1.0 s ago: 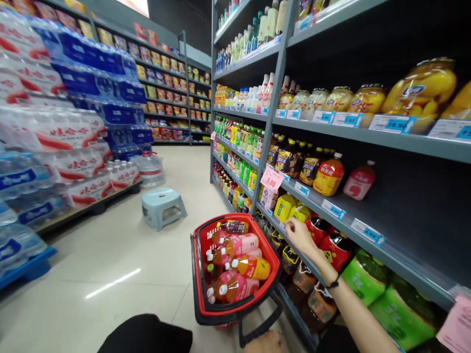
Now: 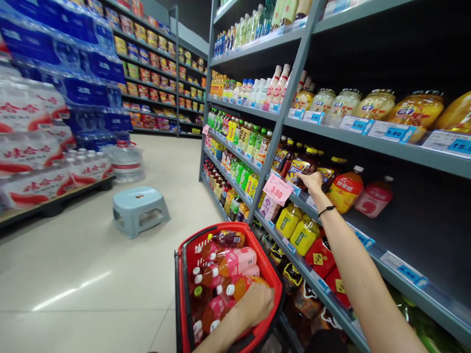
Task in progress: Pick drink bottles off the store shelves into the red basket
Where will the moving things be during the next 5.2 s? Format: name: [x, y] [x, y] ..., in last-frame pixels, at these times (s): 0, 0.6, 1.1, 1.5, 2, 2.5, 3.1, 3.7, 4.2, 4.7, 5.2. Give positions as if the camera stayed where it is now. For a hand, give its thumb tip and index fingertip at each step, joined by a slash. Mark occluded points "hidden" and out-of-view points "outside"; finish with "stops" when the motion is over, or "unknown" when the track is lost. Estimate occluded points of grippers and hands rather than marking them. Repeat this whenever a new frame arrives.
large iced tea bottle with yellow cap: [302, 169] [318, 183] [298, 242] [300, 242] [303, 244] [290, 239] [283, 244] [281, 232] [287, 242] [265, 244] [208, 248]
left hand: [269, 299]/[269, 303] [266, 255]/[269, 255] [292, 248]/[279, 219] [295, 252]/[281, 220] [294, 258]/[283, 222] [288, 232]/[276, 225] [263, 219]/[277, 230] [265, 223]/[277, 221] [270, 221]/[275, 239] [261, 228]/[256, 228] [217, 239]/[200, 235]
right hand: [298, 174]/[304, 175] [315, 189]/[326, 182] [297, 249]/[302, 230] [298, 252]/[302, 230] [300, 257]/[306, 231] [308, 251]/[296, 229] [268, 298]/[304, 225] [294, 256]/[301, 228] [309, 235]/[300, 245] [280, 254]/[276, 235] [281, 251]/[278, 245]

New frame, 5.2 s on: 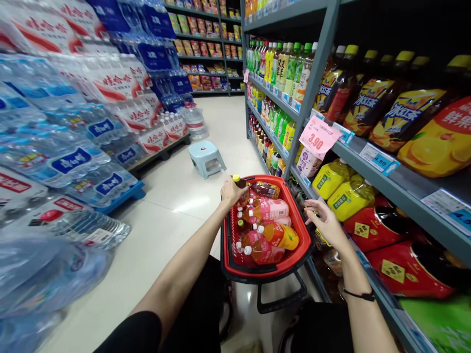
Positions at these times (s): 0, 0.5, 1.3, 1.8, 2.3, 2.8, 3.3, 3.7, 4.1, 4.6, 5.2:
large iced tea bottle with yellow cap: [403, 116] [403, 116] [403, 116] [403, 116] [390, 101] [309, 163] [299, 178] [314, 196] [323, 199] [325, 198] [326, 194]
left hand: [248, 186]/[234, 180] [247, 188]/[232, 188] [251, 192]/[242, 184] [262, 201]/[261, 202] [264, 197]/[264, 197] [315, 207]/[271, 151] [297, 200]/[268, 168] [312, 216]/[276, 181] [319, 221]/[282, 185] [322, 221]/[285, 184] [318, 220]/[293, 176]
right hand: [307, 210]/[305, 203] [309, 219]/[305, 214] [353, 154]/[341, 150] [431, 70]/[439, 71] [433, 27]/[429, 46] [333, 70]/[339, 101] [279, 189]/[346, 126] [294, 207]/[367, 147] [302, 214]/[382, 150] [309, 209]/[391, 145] [314, 195]/[380, 149]

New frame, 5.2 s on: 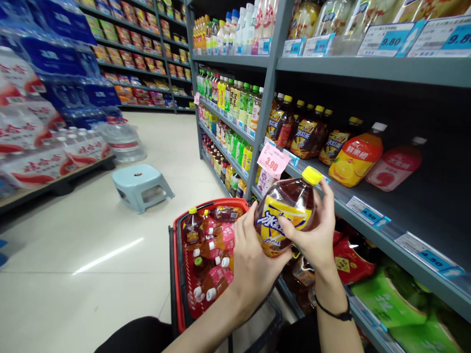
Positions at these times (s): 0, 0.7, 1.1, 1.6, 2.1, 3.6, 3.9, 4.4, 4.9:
large iced tea bottle with yellow cap: [286, 213] [279, 208] [291, 208] [294, 216] [298, 216] [257, 225] [262, 223] [240, 233] [208, 224]
left hand: [284, 239]/[257, 203] [279, 238]/[254, 202] [300, 253]/[270, 199] [294, 270]/[283, 206] [305, 284]/[287, 209] [240, 200]/[243, 202] [243, 206]/[242, 201] [241, 240]/[244, 214] [211, 221]/[199, 216]
right hand: [277, 218]/[316, 175] [270, 226]/[301, 176] [311, 198]/[313, 177] [316, 210]/[324, 176] [318, 209]/[325, 176] [264, 211]/[255, 215] [262, 215]/[254, 219] [243, 243]/[247, 210] [261, 241]/[259, 229]

